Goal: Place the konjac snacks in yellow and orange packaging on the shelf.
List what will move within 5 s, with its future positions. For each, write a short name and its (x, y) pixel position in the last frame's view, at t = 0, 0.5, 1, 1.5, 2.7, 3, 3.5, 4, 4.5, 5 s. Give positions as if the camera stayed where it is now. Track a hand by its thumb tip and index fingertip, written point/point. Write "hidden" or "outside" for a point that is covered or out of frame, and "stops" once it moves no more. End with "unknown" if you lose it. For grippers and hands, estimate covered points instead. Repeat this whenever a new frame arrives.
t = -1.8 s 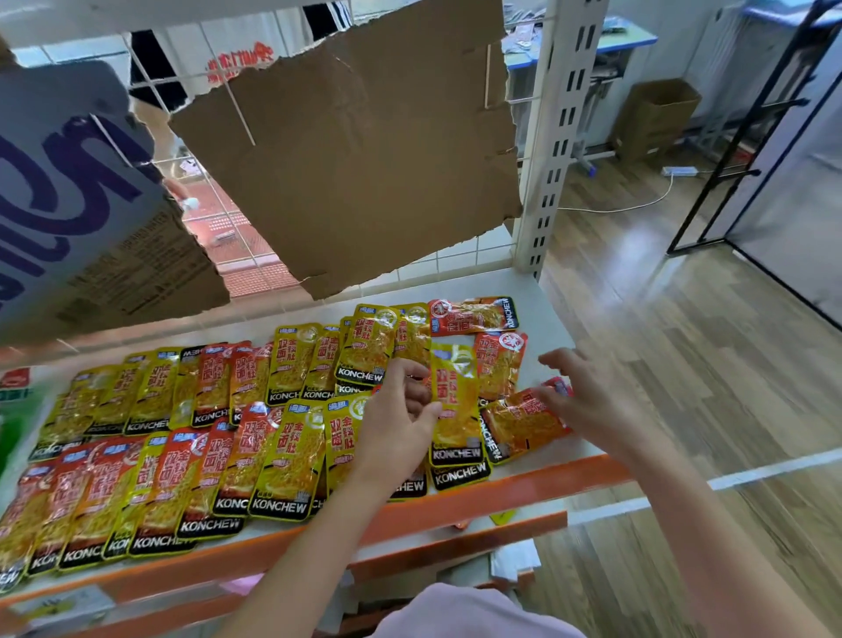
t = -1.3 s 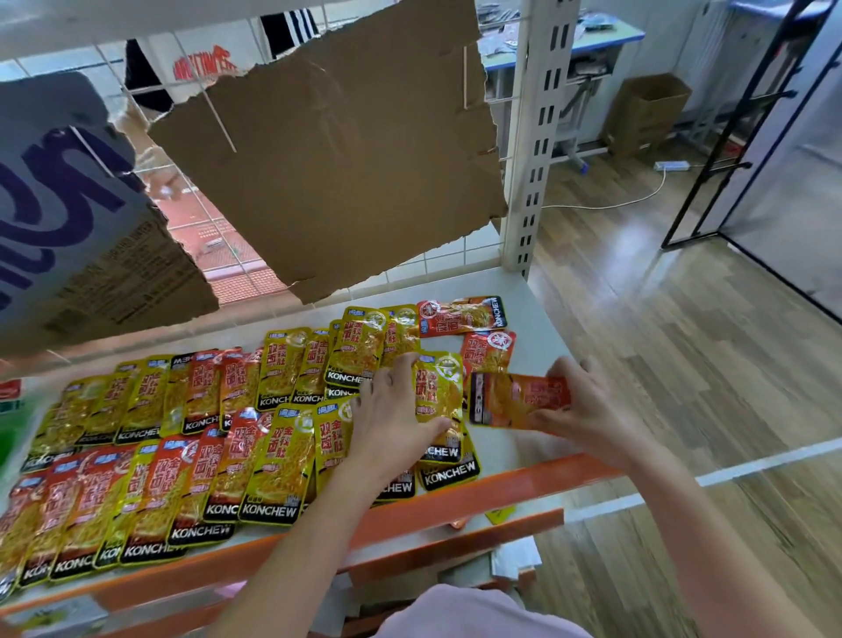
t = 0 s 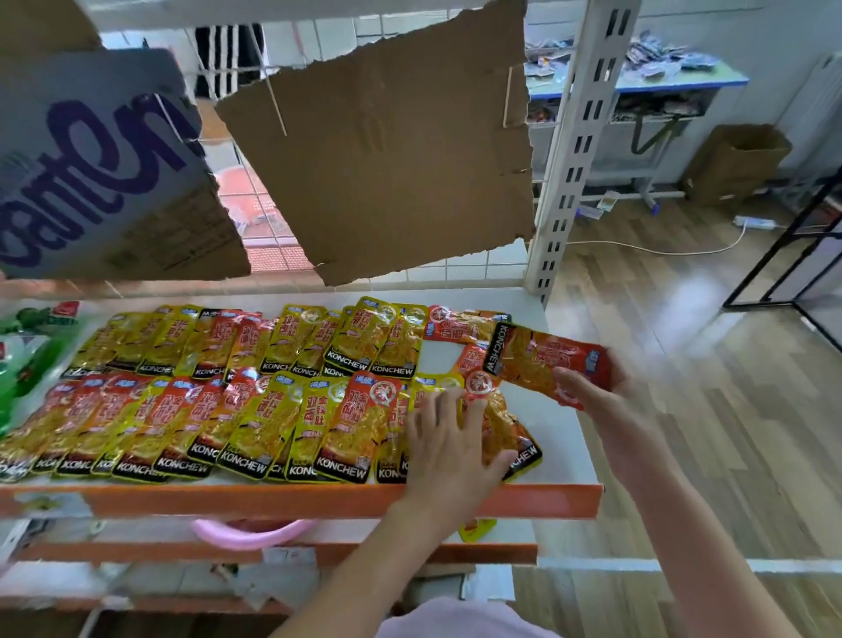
orange konjac snack packet: (546, 362) (531, 384) (435, 405) (440, 406) (439, 355) (430, 337) (419, 321) (430, 322) (438, 328) (438, 328)
orange konjac snack packet: (474, 368) (474, 368) (478, 362) (480, 363) (503, 383) (490, 342) (465, 342) stops
orange konjac snack packet: (466, 325) (466, 325) (466, 325) (466, 325) (466, 325) (466, 325) (486, 319) (513, 290) (498, 340) (496, 336)
left hand: (512, 440)/(483, 393) (505, 419)/(485, 386) (434, 393)/(417, 383) (434, 395)/(421, 387) (437, 361)/(418, 331) (427, 346)/(408, 308) (470, 365)/(459, 332) (472, 359)/(463, 328) (450, 368)/(452, 355) (347, 454)/(348, 436)
right hand: (552, 370)/(560, 352) (553, 362)/(550, 354) (478, 358)/(498, 349) (472, 369)/(504, 337) (496, 333)/(499, 333) (498, 306)/(501, 301) (481, 311)/(477, 294) (529, 304)/(534, 308) (511, 359)/(528, 348) (385, 440)/(387, 429)

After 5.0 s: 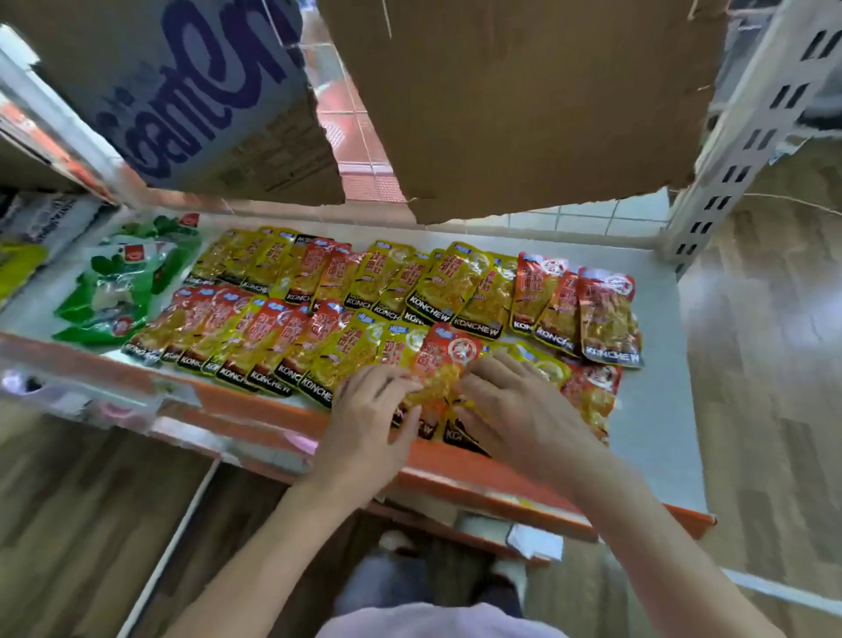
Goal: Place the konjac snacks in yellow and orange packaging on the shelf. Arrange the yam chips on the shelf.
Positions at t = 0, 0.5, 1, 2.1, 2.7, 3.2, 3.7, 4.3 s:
left hand: (415, 410)/(418, 392) (131, 535)/(126, 507) outside outside outside outside outside outside
right hand: (455, 407)/(459, 394) (173, 459)/(176, 448) outside outside outside outside outside outside

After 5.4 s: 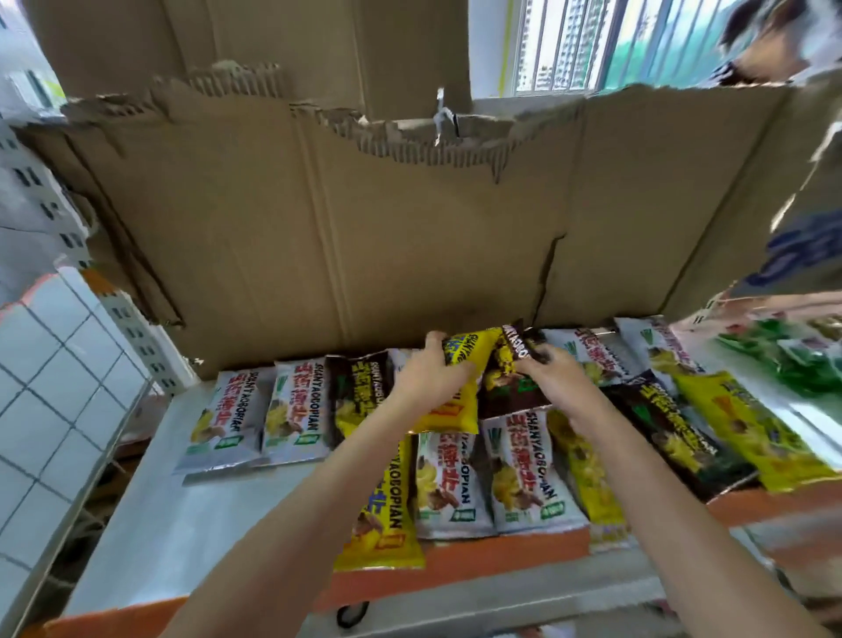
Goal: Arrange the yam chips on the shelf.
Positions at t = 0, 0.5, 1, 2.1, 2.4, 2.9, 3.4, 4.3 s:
yellow yam chips bag: (455, 379) (529, 355) (548, 357) stops
brown yam chips bag: (510, 371) (592, 344) stops
yellow yam chips bag: (382, 506) (382, 506) (382, 506) (382, 506) (368, 495) (373, 487) (295, 437) (462, 457)
white yam chips bag: hidden (418, 366) (424, 360) (191, 487) stops
white yam chips bag: (482, 369) (482, 369) (478, 361) (276, 477) stops
white yam chips bag: (450, 480) (450, 480) (450, 480) (450, 480) (450, 480) (450, 480) (368, 404) (360, 378)
white yam chips bag: (526, 470) (526, 470) (526, 470) (526, 470) (515, 462) (514, 459) (429, 399) (359, 479)
brown yam chips bag: (359, 391) (359, 391) (359, 391) (359, 391) (359, 391) (370, 382) (309, 318) (473, 371)
left hand: (470, 361)/(444, 333) (469, 365)/(434, 344) (449, 384)/(417, 348) (393, 433)/(364, 396) (436, 462)/(402, 405) (404, 427)/(384, 374) (310, 363)/(304, 317) (479, 398)/(472, 370)
right hand: (510, 357)/(516, 351) (532, 365)/(527, 350) (476, 381)/(503, 364) (429, 409)/(430, 402) (474, 456)/(507, 415) (437, 464)/(467, 453) (393, 388)/(402, 375) (557, 421)/(541, 411)

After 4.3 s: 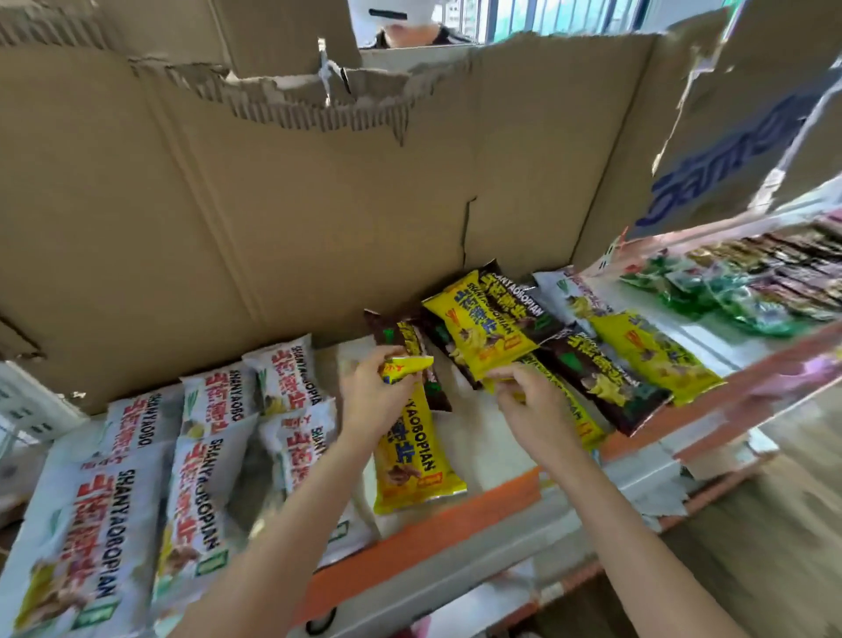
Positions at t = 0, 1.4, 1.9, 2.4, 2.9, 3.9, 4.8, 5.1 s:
yellow yam chips bag: (480, 320) (480, 320) (480, 320) (480, 320) (454, 329) (596, 283) stops
yellow yam chips bag: (410, 437) (417, 442) (417, 442) (417, 442) (443, 448) (584, 306) stops
white yam chips bag: hidden (540, 298) (509, 260) (342, 424) (353, 452) stops
white yam chips bag: (572, 296) (575, 271) (548, 238) (357, 349) (363, 354) stops
yellow yam chips bag: (559, 401) (559, 401) (559, 401) (559, 401) (559, 401) (559, 401) (660, 313) (664, 314)
brown yam chips bag: (603, 379) (603, 379) (603, 379) (603, 379) (603, 379) (603, 379) (603, 379) (564, 414)
left hand: (418, 375)/(407, 348) (561, 339)/(546, 289) (504, 287)/(507, 241) (392, 450)/(360, 412) (481, 444)/(444, 387) (579, 315)/(567, 293) (673, 328)/(633, 298) (584, 417)/(567, 379)
right hand: (496, 383)/(480, 376) (585, 301)/(599, 287) (549, 266)/(555, 256) (382, 368)/(375, 356) (452, 390)/(447, 350) (627, 313)/(621, 311) (630, 329)/(630, 314) (611, 325)/(606, 299)

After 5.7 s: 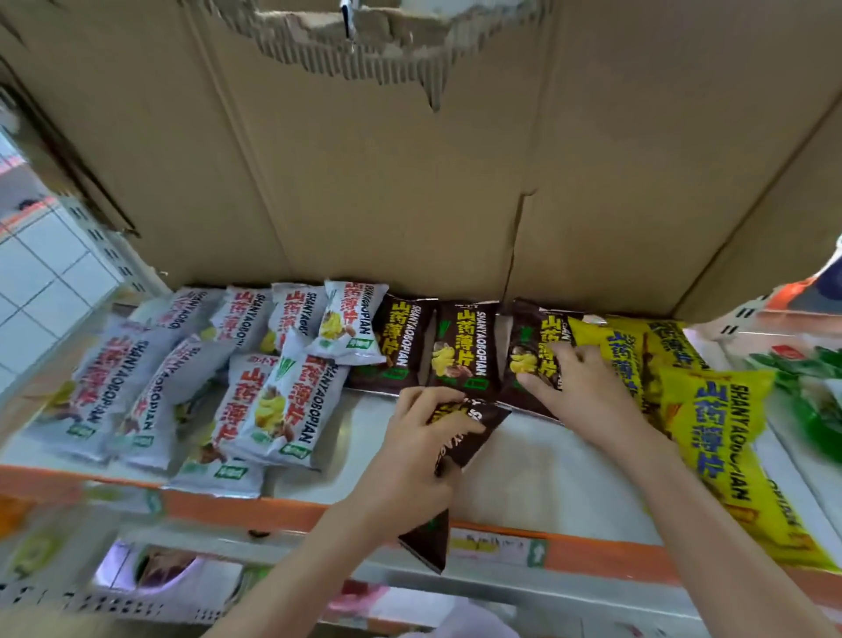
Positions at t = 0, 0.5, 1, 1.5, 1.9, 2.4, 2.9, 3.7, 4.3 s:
brown yam chips bag: (539, 358) (547, 363) (526, 430) (525, 433) (528, 436) (505, 423) (519, 458) (508, 459) (515, 463)
brown yam chips bag: (395, 345) (401, 331) (401, 342) (418, 331) (441, 333) (428, 333) stops
brown yam chips bag: (464, 347) (464, 347) (464, 347) (464, 347) (491, 340) stops
white yam chips bag: (349, 322) (349, 322) (349, 322) (349, 322) (349, 322) (349, 322) (380, 338) (339, 330) (339, 330)
brown yam chips bag: (445, 467) (444, 449) (468, 466) (462, 466) (462, 466) (395, 441) (440, 460) (429, 454) (404, 445)
left hand: (443, 455)/(479, 421) (450, 363)/(436, 338) (467, 392)/(473, 373) (441, 391)/(439, 348) (463, 393)/(461, 370) (404, 438)/(396, 384) (476, 414)/(450, 361) (412, 365)/(395, 341) (517, 412)/(524, 362)
right hand: (520, 372)/(547, 345) (520, 363)/(543, 350) (499, 467)/(516, 431) (503, 465)/(533, 403) (508, 472)/(535, 407) (499, 450)/(507, 404) (496, 389)/(499, 360) (491, 396)/(495, 369) (542, 399)/(534, 366)

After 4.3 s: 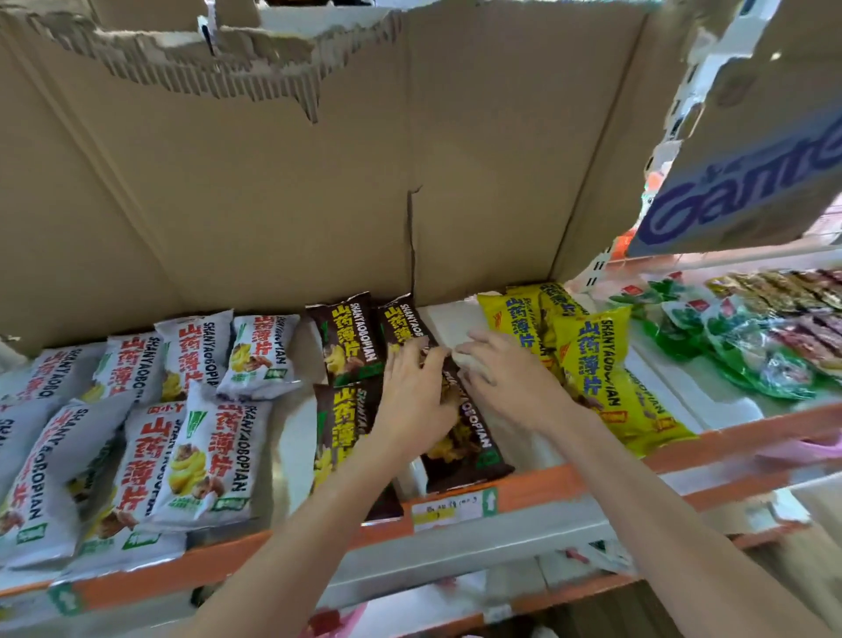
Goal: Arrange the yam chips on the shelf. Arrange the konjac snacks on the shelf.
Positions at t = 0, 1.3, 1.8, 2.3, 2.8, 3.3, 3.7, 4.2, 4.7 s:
left hand: (449, 385)/(445, 340) (720, 403)/(705, 376) (809, 360)/(822, 353) (835, 358)/(802, 324) outside outside outside outside outside
right hand: (467, 368)/(454, 342) (743, 398)/(736, 380) (805, 396)/(788, 398) outside/(831, 333) outside outside outside outside outside

